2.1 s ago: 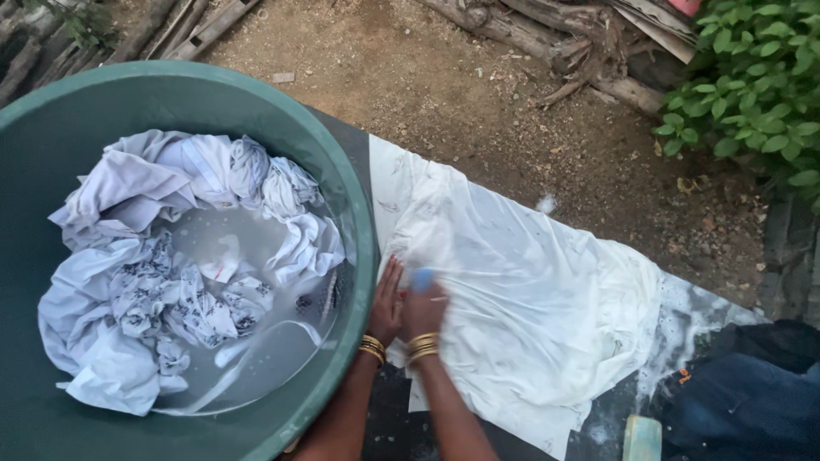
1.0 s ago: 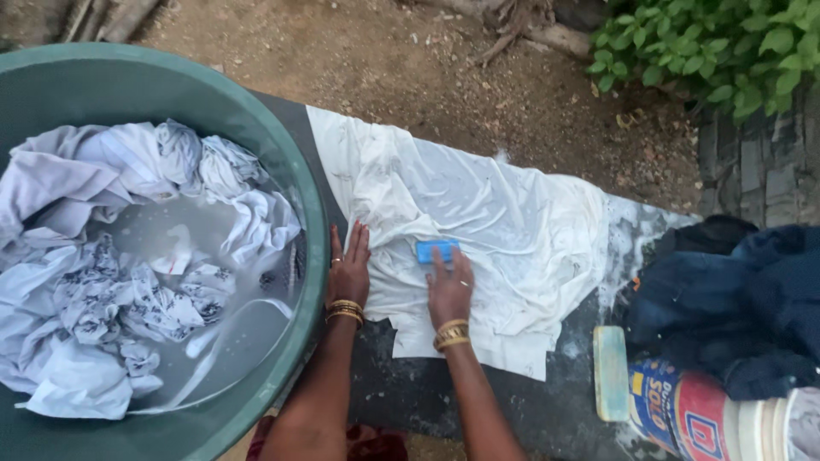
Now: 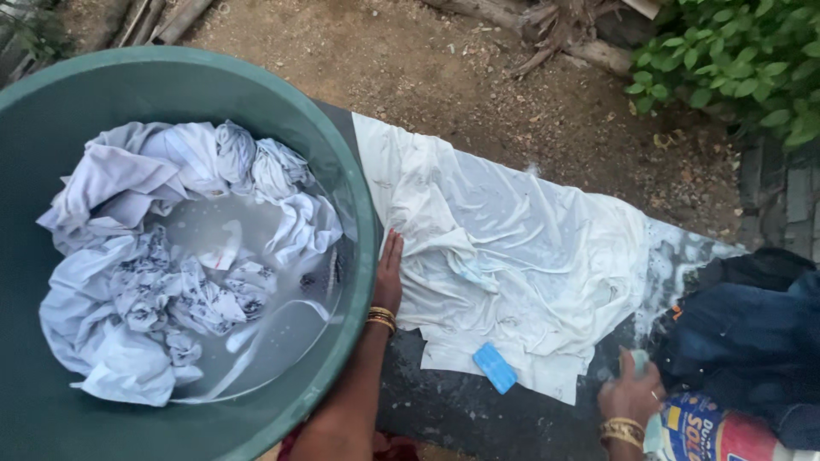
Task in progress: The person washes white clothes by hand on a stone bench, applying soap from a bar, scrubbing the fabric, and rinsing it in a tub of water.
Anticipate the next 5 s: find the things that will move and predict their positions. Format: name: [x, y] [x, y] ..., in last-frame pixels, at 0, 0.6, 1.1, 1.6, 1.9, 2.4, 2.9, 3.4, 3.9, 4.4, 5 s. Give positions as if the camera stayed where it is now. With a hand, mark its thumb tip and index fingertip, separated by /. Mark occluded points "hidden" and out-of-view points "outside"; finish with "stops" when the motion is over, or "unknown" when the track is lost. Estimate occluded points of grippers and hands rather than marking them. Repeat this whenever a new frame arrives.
white garment: [500, 256] [503, 252] [501, 243] [503, 242] [512, 244] [510, 243] [517, 245] [516, 244] [521, 246] [519, 241] [511, 242]
pale green scrub brush: [637, 378] [482, 223] [554, 225] [564, 219] [415, 235] [436, 231] [440, 239] [458, 232] [455, 230] [469, 226] [578, 216]
left hand: [386, 264]/[399, 236] [396, 259]/[389, 230] [396, 255]/[390, 226] [399, 259]/[391, 228] stops
right hand: [614, 377]/[630, 349] [477, 232]/[491, 211] [524, 238]/[538, 231] [527, 233]/[537, 215] [435, 254]/[445, 251] [459, 248]/[466, 225] [488, 245]/[497, 235] [476, 251]/[474, 233] [468, 253]/[469, 233] [469, 248]/[468, 225] [549, 237]/[565, 214]

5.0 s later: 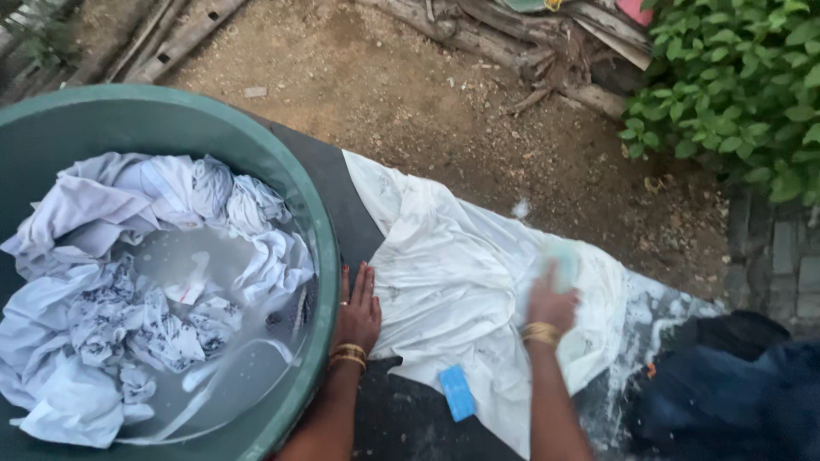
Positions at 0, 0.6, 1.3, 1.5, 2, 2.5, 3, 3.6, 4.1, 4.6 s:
white garment: [487, 292] [487, 313] [443, 341] [430, 357] [444, 363] outside stops
blue soap bar: [456, 392] [456, 392] [456, 392] [456, 392] [456, 392] [456, 392] [456, 392] [456, 392] [456, 392] [432, 425]
pale green scrub brush: [559, 269] outside stops
floral patterned cloth: [147, 323] [147, 323] [147, 323] [147, 323] [147, 323] [168, 316] [372, 247] [657, 327] [374, 231] [222, 270]
left hand: [376, 301]/[370, 269] [382, 315]/[376, 285] [369, 414]/[373, 398] [236, 305]/[213, 281] [193, 319]/[192, 286] [148, 333]/[110, 296] [280, 264]/[279, 218] [675, 354]/[659, 296] [126, 274]/[128, 206] [277, 316]/[223, 283]
right hand: [533, 283]/[549, 262] [529, 416]/[539, 412] [423, 446]/[412, 414] [408, 424]/[397, 397] [413, 436]/[402, 422] [307, 362]/[313, 320] [422, 290]/[398, 237] [587, 378]/[566, 329] [439, 336]/[432, 325] [413, 452]/[424, 426]

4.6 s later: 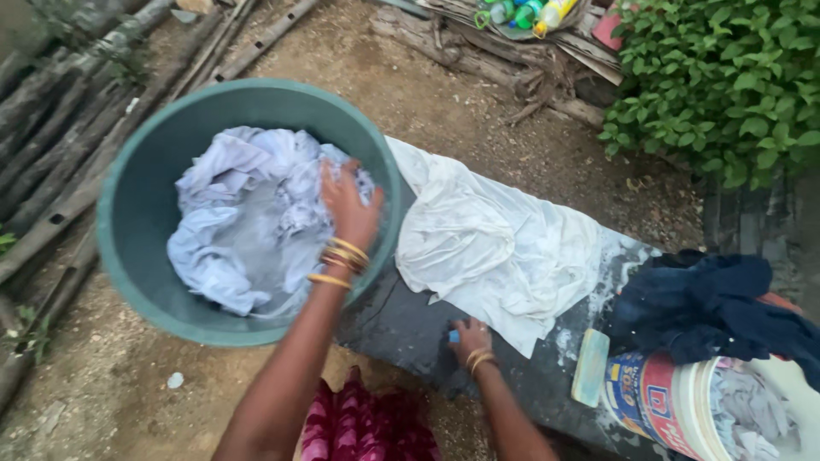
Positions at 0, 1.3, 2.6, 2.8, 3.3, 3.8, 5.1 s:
white garment: [493, 243] [503, 225] [500, 218] [514, 221] [510, 200] [508, 193] [508, 201]
blue soap bar: [457, 337] [489, 372] stops
pale green scrub brush: [589, 368] [516, 279] [550, 260] [498, 243] [483, 221] [460, 224] [582, 275]
floral patterned cloth: [320, 192] [325, 210] stops
left hand: [380, 192]/[354, 166] [449, 298]/[454, 272] [427, 303]/[427, 253] [437, 253]/[434, 231] [426, 235]/[418, 210] stops
right hand: [448, 336]/[455, 321] [492, 295]/[509, 281] [532, 274]/[540, 256] [479, 256]/[497, 260] [477, 242]/[483, 234] [461, 241]/[463, 228] [550, 283]/[570, 269]

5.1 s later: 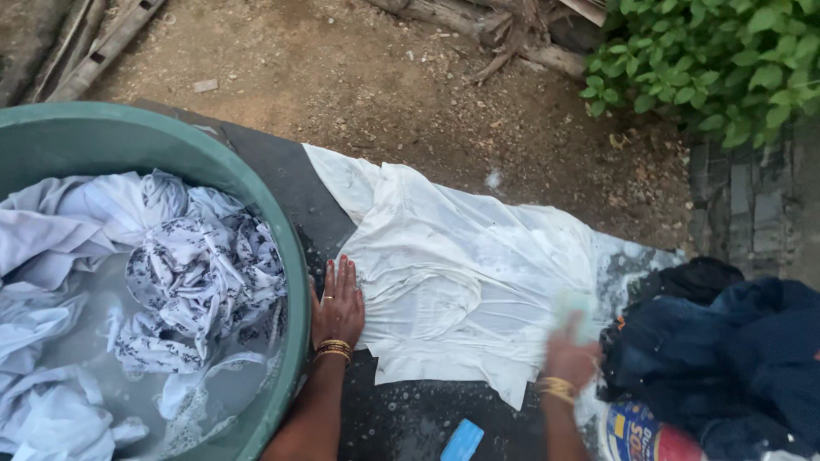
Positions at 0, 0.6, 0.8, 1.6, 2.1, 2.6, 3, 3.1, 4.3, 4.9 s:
white garment: [461, 279] [461, 273] [477, 273] [467, 269] [467, 277] [467, 278] [466, 267] [465, 273] [496, 282] [486, 295]
pale green scrub brush: [571, 318] [581, 301] [372, 270] [569, 248] [534, 247] [488, 252] [393, 259] [433, 262] [448, 323] [501, 226]
left hand: [358, 292]/[349, 260] [355, 290]/[345, 258] [359, 290]/[346, 259] [363, 288]/[351, 256] [360, 291]/[349, 258] [360, 292]/[349, 261] [362, 287]/[350, 255] [360, 292]/[349, 259] [444, 389]/[452, 370] [449, 400]/[463, 371]
right hand: [532, 326]/[556, 308] [545, 311]/[557, 304] [418, 288]/[422, 281] [528, 261]/[544, 239] [507, 267]/[516, 246] [481, 278]/[488, 255] [411, 284]/[415, 285] [441, 284]/[448, 283] [467, 318]/[445, 311] [487, 266]/[474, 251]

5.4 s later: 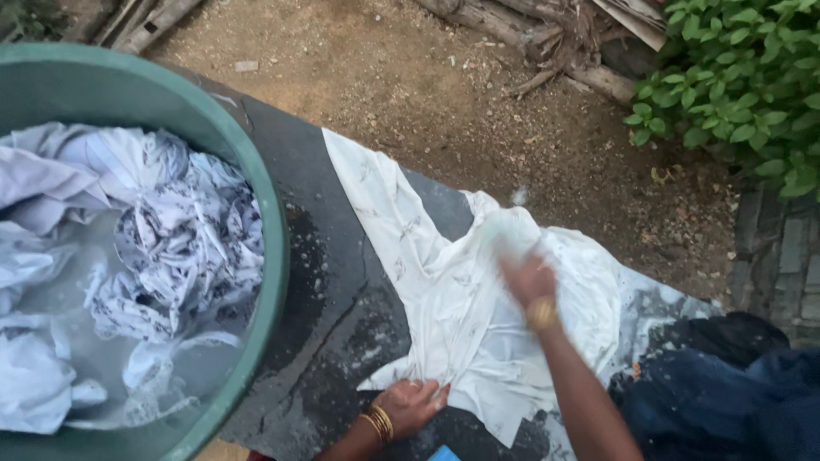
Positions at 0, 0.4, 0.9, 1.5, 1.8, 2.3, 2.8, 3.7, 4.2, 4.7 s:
white garment: [487, 301] [482, 301] [492, 311] [498, 327] [497, 337] [493, 334] [489, 333] [475, 359] [483, 362] [482, 359]
blue soap bar: [445, 455] [445, 455] [445, 455] [429, 452] [456, 419] [507, 424] outside [438, 334] [454, 349] outside
pale green scrub brush: [506, 243] [496, 218] [603, 328] outside stops
left hand: [430, 406]/[446, 388] [428, 403]/[446, 378] [436, 411]/[456, 389] [377, 399]/[389, 390] [384, 420]/[405, 415] [400, 432]/[401, 427] [441, 332]/[471, 326] [404, 363]/[450, 360] [394, 377]/[443, 374] [416, 397]/[452, 392]
right hand: [510, 273]/[503, 249] [486, 243]/[518, 204] [606, 339]/[636, 324] [413, 460]/[436, 430] [476, 413]/[467, 397] [531, 406]/[521, 399] [546, 457]/[539, 446] [425, 333]/[441, 316] [438, 345]/[460, 348] [480, 423]/[498, 409]

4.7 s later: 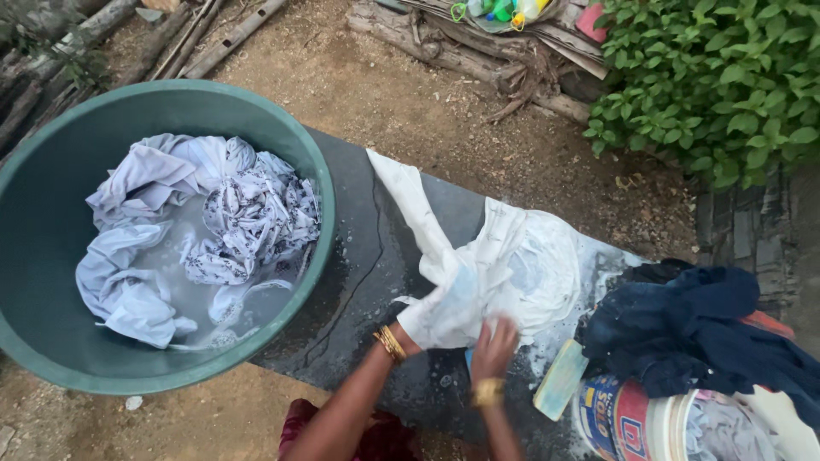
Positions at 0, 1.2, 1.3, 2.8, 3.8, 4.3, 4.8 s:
white garment: [484, 271] [453, 255] [455, 253] [491, 259] [495, 275] [488, 273] [505, 273]
left hand: [438, 303]/[464, 301] [367, 278]/[398, 270] [367, 276]/[396, 268] [449, 264]/[474, 257] [447, 276]/[467, 277] [485, 266]/[499, 280] [475, 260]/[487, 268]
right hand: [486, 321]/[499, 314] [279, 203]/[269, 205] [222, 256]/[220, 268] [446, 282]/[466, 263] [479, 268]/[470, 287] [490, 250]/[488, 265] [460, 281]/[460, 295]

